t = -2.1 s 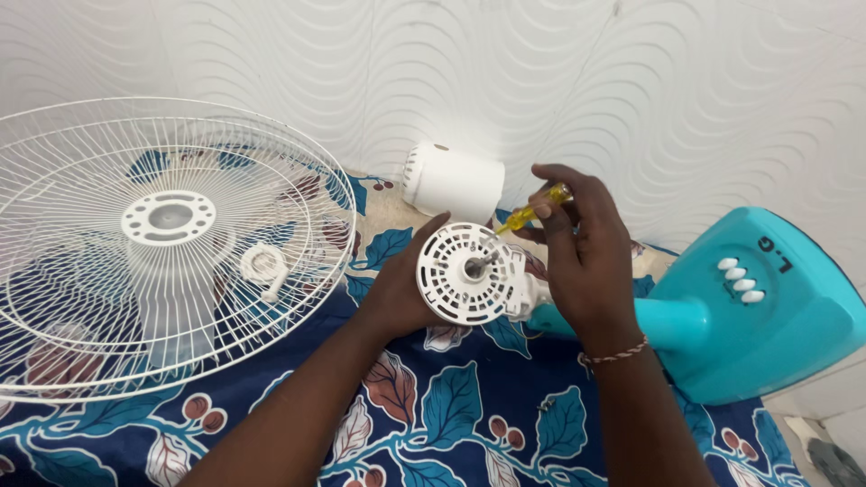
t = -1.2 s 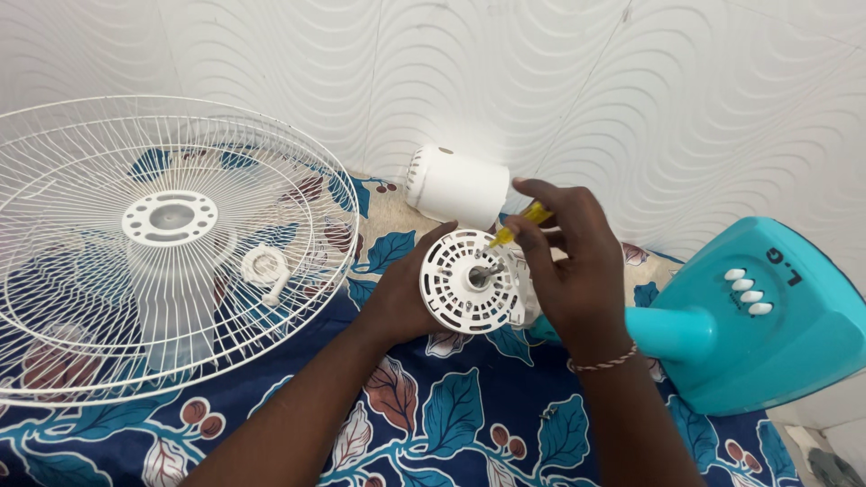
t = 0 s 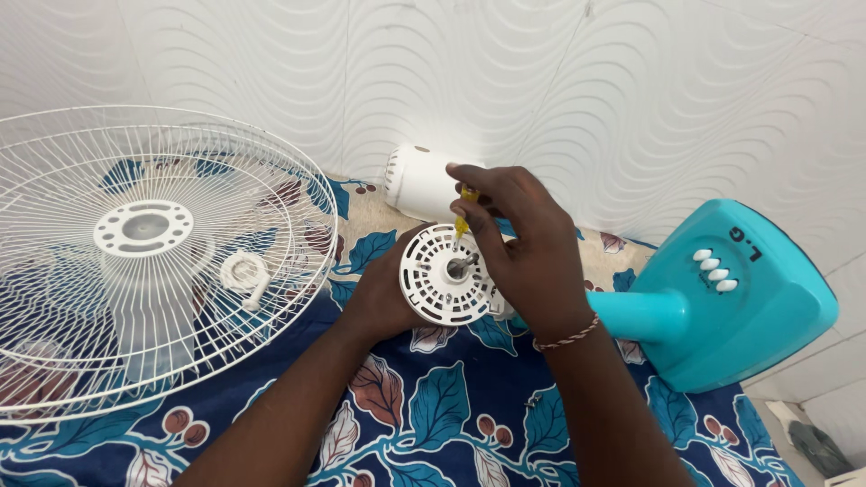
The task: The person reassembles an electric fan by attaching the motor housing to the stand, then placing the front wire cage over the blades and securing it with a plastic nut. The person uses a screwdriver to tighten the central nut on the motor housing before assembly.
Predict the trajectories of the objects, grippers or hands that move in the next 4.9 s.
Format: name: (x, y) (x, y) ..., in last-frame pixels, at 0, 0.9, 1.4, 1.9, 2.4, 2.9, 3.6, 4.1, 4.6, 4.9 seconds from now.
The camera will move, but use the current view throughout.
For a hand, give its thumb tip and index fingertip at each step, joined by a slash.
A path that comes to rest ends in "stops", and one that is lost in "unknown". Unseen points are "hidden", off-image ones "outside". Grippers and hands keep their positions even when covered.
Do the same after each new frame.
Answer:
right hand: (458, 209)/(454, 170) (463, 210)/(466, 167) (471, 203)/(475, 172) (478, 202)/(471, 165) (462, 208)/(461, 164) (456, 201)/(457, 160) (467, 203)/(467, 154) (477, 197)/(480, 155) (470, 194)/(470, 158) (475, 194)/(477, 160)

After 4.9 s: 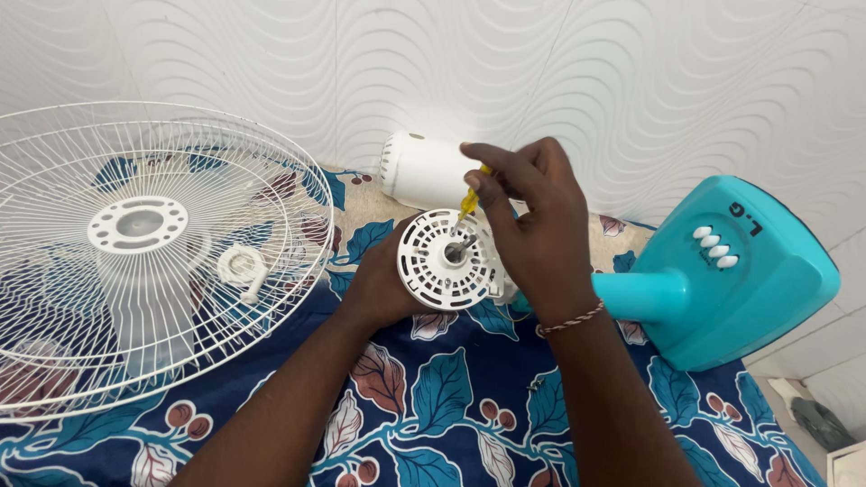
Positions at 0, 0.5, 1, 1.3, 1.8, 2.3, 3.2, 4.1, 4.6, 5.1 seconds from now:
right hand: (467, 179)/(469, 144) (477, 173)/(466, 134) (464, 174)/(463, 142) (463, 179)/(465, 146) (467, 170)/(457, 130) (462, 185)/(462, 151) (471, 168)/(461, 139) (473, 173)/(466, 127) (468, 169)/(463, 129) (461, 181)/(466, 135)

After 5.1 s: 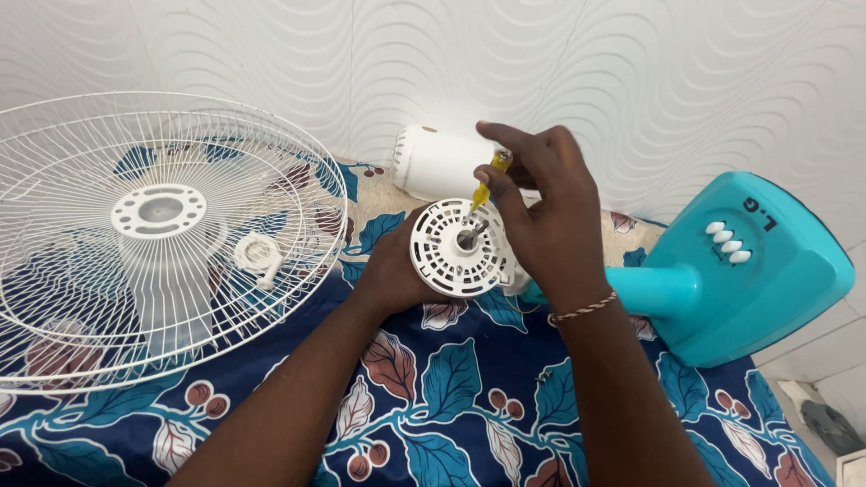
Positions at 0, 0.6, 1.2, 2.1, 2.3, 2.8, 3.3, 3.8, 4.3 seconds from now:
yellow-handled screwdriver: (483, 191) (481, 192) (483, 188) (489, 185) (490, 189) (486, 182) (485, 189) (484, 188) (546, 218)
right hand: (478, 172)/(484, 127) (477, 176)/(484, 124) (489, 169)/(483, 118) (498, 150)/(491, 131) (494, 159)/(490, 138) (497, 156)/(486, 123) (491, 156)/(492, 147) (481, 166)/(495, 140) (579, 194)/(585, 176)

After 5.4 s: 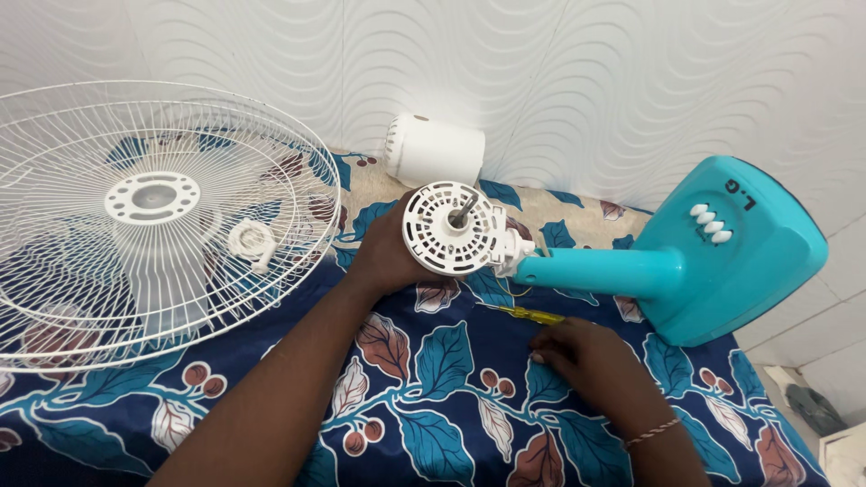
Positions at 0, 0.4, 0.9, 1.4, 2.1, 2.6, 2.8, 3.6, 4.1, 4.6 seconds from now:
left hand: (462, 277)/(441, 194) (460, 280)/(441, 194) (460, 286)/(443, 196) (461, 280)/(441, 193) (462, 280)/(440, 192) (466, 278)/(439, 189) (464, 277)/(439, 190) (442, 267)/(430, 189) (497, 227)/(467, 181) (476, 208)/(453, 180)
right hand: (537, 357)/(533, 345) (531, 304)/(533, 291) (474, 228)/(478, 197) (477, 229)/(477, 203) (474, 228)/(469, 200) (472, 224)/(479, 205) (481, 225)/(493, 220) (479, 211)/(492, 201) (486, 204)/(492, 198) (474, 205)/(482, 209)

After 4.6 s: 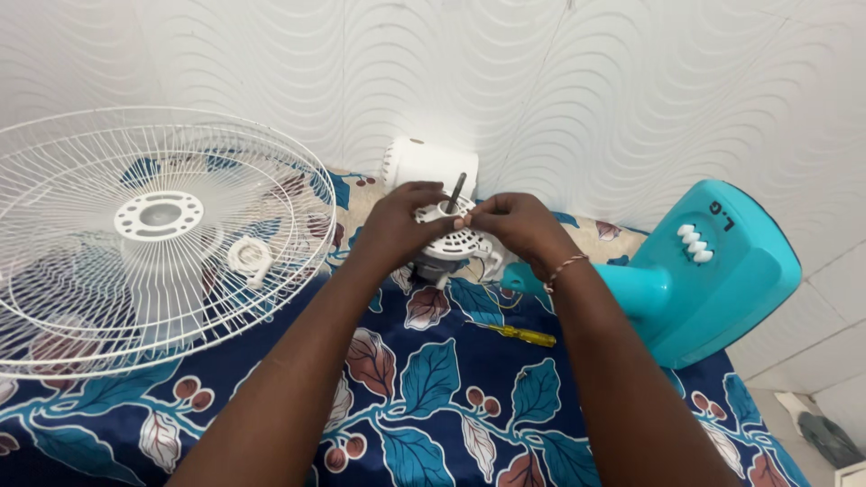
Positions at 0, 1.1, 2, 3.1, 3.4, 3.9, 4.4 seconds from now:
yellow-handled screwdriver: (517, 333) (519, 337) (517, 179) (492, 175) (483, 176) (485, 180) (481, 184)
right hand: (463, 223)/(472, 227) (536, 342)/(528, 320) (525, 163)/(533, 129) (494, 161)/(501, 125) (485, 167)/(492, 118) (484, 172)/(505, 115) (476, 165)/(482, 121)

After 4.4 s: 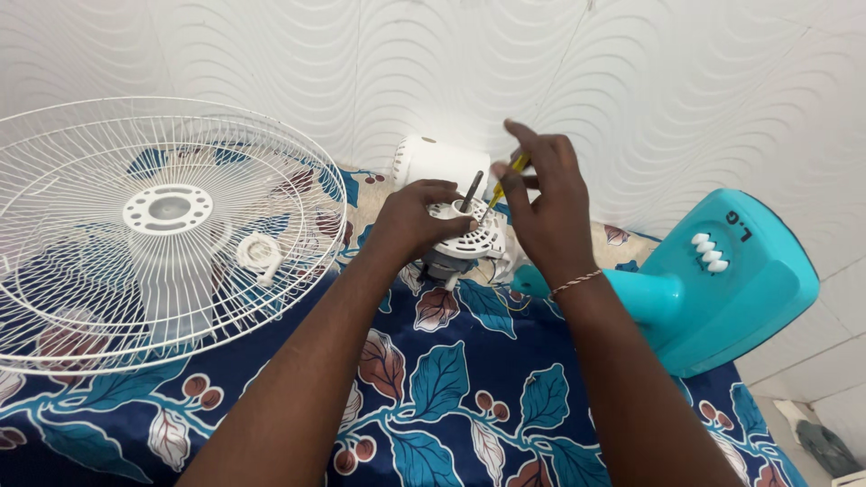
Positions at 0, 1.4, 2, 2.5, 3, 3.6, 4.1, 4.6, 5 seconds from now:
right hand: (498, 166)/(507, 122) (486, 167)/(500, 125) (499, 167)/(509, 127) (512, 157)/(513, 116) (495, 160)/(505, 122) (489, 165)/(498, 128) (487, 161)/(498, 128) (506, 157)/(515, 114) (523, 149)/(526, 118)

